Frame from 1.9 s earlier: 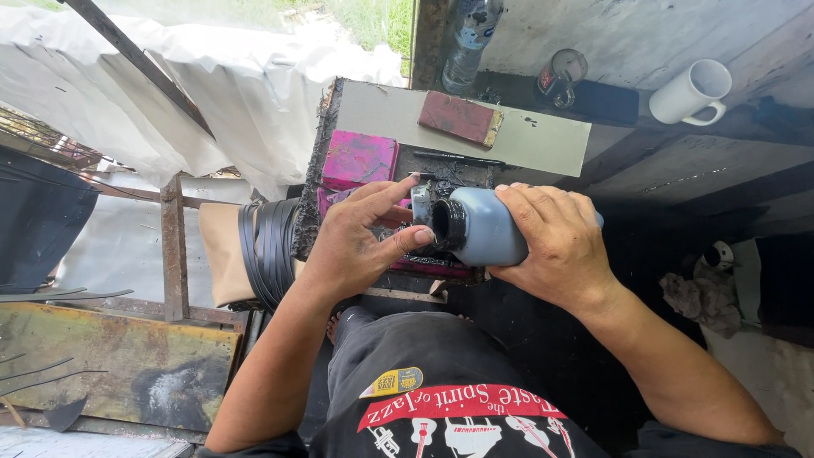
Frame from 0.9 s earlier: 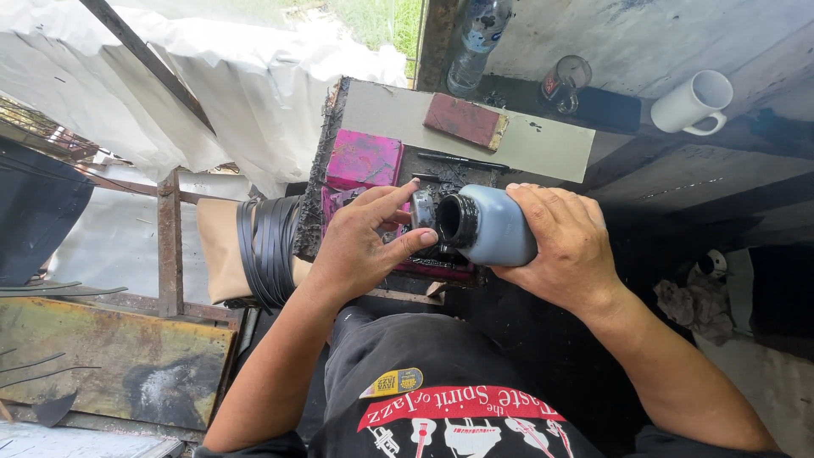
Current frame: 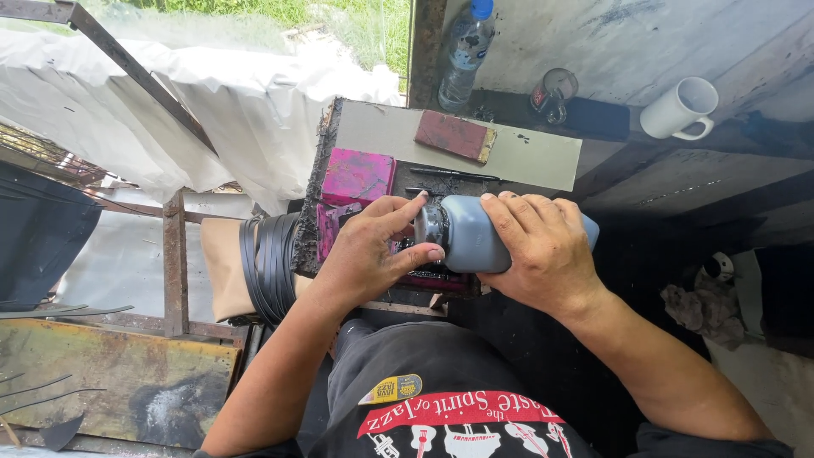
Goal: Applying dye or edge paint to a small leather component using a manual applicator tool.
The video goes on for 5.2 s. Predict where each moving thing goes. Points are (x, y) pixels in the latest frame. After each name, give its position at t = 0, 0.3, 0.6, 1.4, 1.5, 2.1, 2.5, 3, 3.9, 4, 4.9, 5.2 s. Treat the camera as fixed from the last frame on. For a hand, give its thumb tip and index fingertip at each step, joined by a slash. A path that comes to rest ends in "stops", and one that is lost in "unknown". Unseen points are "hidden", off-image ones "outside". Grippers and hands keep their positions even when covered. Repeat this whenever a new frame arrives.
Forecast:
blue-grey dye bottle: (502, 234) (503, 237) (501, 233) (496, 250) (487, 253) (573, 202) (620, 52) (535, 64) (520, 68) (521, 65) (512, 77) (512, 77)
round grey screw cap: (430, 229) (437, 228) (439, 219) (442, 236) (439, 242) (546, 135) (554, 69) (561, 6) (544, 33) stops
clear water bottle with blue cap: (466, 57) (466, 57) (466, 57) (466, 57) (466, 57) (466, 57) (466, 57) (466, 57) (466, 57) (466, 57) (460, 60) (496, 38)
left hand: (440, 254)/(424, 197) (442, 261)/(444, 192) (445, 249)/(437, 175) (435, 271)/(460, 204) (441, 280)/(458, 198) (395, 277)/(383, 209) (288, 317)/(254, 267) (251, 353)/(219, 316) (282, 325)/(258, 294) (283, 321)/(259, 290) (276, 340)/(253, 307) (285, 329)/(265, 296)
right hand: (467, 266)/(482, 200) (470, 274)/(483, 198) (474, 273)/(493, 186) (467, 294)/(484, 206) (467, 296)/(482, 208) (551, 227)/(600, 132) (614, 38)/outside (520, 52)/(577, 32) (504, 58)/(601, 12) (499, 57)/outside (451, 58)/(485, 30) (487, 44)/(532, 13)

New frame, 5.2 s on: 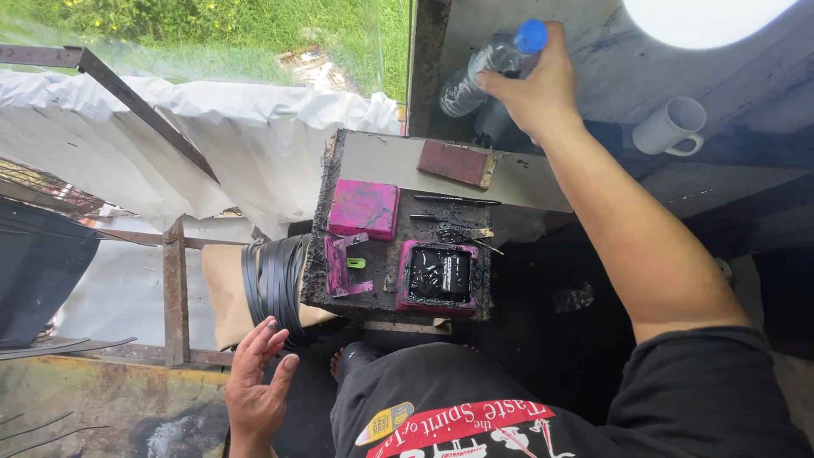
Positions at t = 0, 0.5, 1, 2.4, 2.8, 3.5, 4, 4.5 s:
clear water bottle with blue cap: (490, 70) (666, 185) (557, 271) (550, 253) (552, 256) (536, 259) (554, 182) (492, 59)
left hand: (293, 359)/(272, 326) (307, 338)/(287, 304) (297, 347)/(277, 318) (300, 349)/(281, 321) (301, 347)/(282, 319) (303, 344)/(283, 315) (299, 342)/(279, 312) (280, 353)/(261, 325)
right hand: (481, 76)/(523, 46) (634, 207)/(719, 129) (512, 306)/(495, 252) (482, 293)/(472, 235) (483, 295)/(474, 236) (489, 292)/(475, 232) (519, 211)/(541, 135) (467, 70)/(506, 13)

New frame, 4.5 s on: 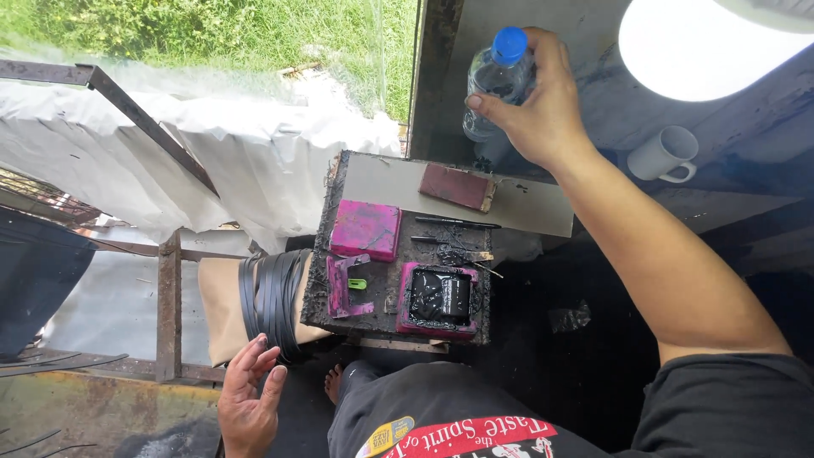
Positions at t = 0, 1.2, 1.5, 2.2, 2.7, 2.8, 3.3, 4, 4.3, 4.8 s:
clear water bottle with blue cap: (496, 87) (465, 112) (468, 121) stops
thin paint-coated stirring stick: (469, 254) (469, 254) (469, 254) (477, 254) (483, 237) (483, 234) (462, 274) (425, 299) stops
left hand: (280, 370)/(261, 341) (287, 371)/(268, 342) (293, 362)/(276, 332) (314, 354)/(298, 324) (355, 350)/(335, 325) (371, 347)/(356, 322) (333, 333)/(308, 310) (321, 361)/(300, 339) (325, 367)/(306, 345) (315, 383)/(303, 370)
right hand: (472, 98)/(511, 46) (450, 109)/(492, 62) (486, 142)/(490, 129) (501, 259)/(503, 260) (508, 243)/(506, 240) (511, 241)/(509, 236) (479, 273)/(470, 273) (446, 294)/(440, 294) (444, 297)/(439, 298) (441, 291)/(433, 293)

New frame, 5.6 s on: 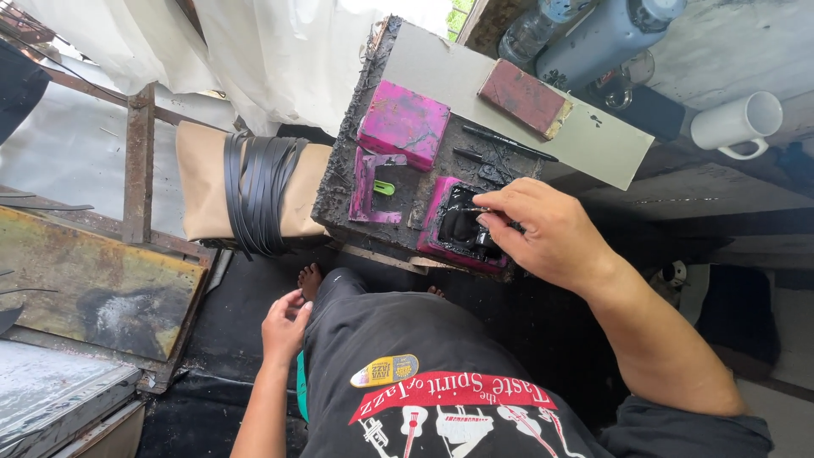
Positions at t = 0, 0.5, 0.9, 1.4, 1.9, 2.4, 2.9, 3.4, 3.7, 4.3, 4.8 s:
thin paint-coated stirring stick: (468, 210) (471, 227) (465, 223) (470, 214) (471, 215) (475, 206) (478, 189) (468, 208) (475, 205) (478, 206) (470, 217)
left hand: (309, 305)/(299, 292) (422, 287)/(419, 255) (433, 287)/(430, 247) (430, 285)/(429, 245) stops
right hand: (487, 212)/(478, 209) (488, 222)/(488, 222) (481, 215)/(484, 216) (483, 209)/(485, 213) (484, 209)/(488, 212) (487, 205)/(490, 210) (496, 187)/(492, 191) (482, 206)/(483, 209) (492, 204)/(491, 206) (493, 204)/(493, 206) (484, 212)/(489, 213)

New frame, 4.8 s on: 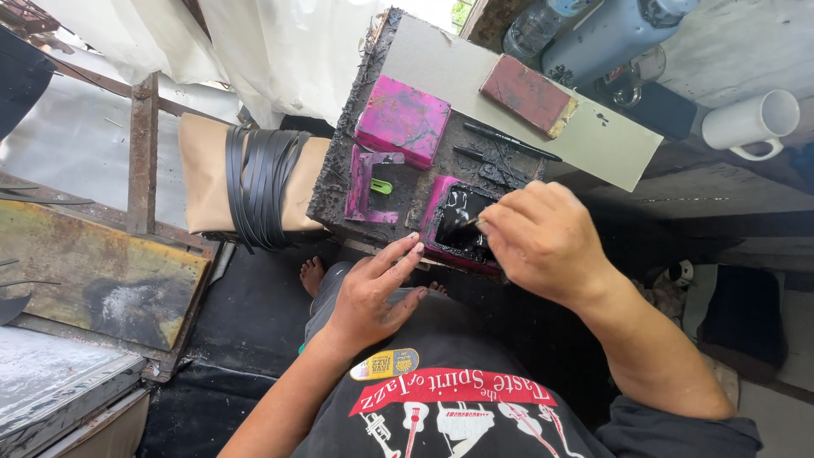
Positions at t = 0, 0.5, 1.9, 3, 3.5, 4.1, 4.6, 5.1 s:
thin paint-coated stirring stick: (469, 223) (471, 222) (497, 221) (477, 226) (468, 228) (469, 213) (471, 218) (476, 225)
right hand: (484, 218)/(490, 219) (484, 217)/(487, 220) (534, 225)/(529, 226) (498, 224)/(496, 228) (482, 223)/(486, 225) (488, 209)/(488, 214) (491, 217)/(491, 218) (494, 223)/(493, 228)

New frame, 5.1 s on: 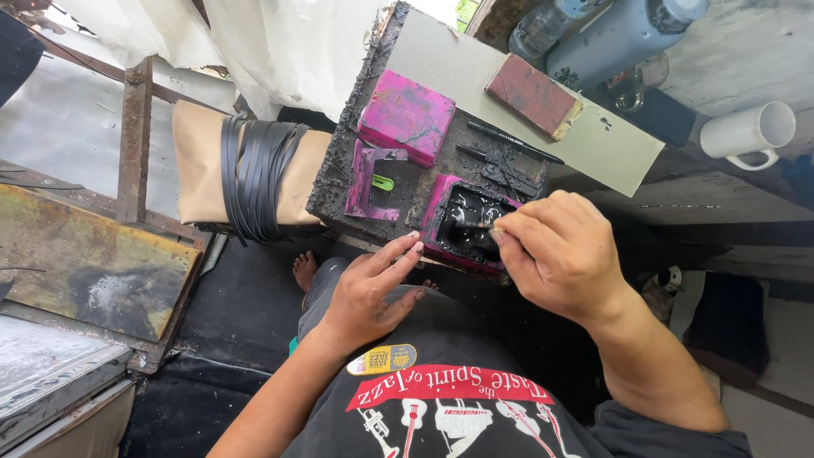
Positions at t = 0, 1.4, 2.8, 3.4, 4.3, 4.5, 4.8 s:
thin paint-coated stirring stick: (480, 225) (491, 211) (512, 224) (520, 226) (515, 201) (519, 201) (522, 204)
left hand: (418, 290)/(424, 248) (419, 289)/(425, 247) (421, 289)/(430, 248) (420, 288)/(428, 251) (431, 251)/(427, 236) stops
right hand: (498, 224)/(497, 229) (508, 210)/(507, 214) (538, 230)/(537, 230) (545, 231)/(543, 233) (541, 201)/(536, 201) (549, 203)/(543, 202) (552, 205)/(546, 204)

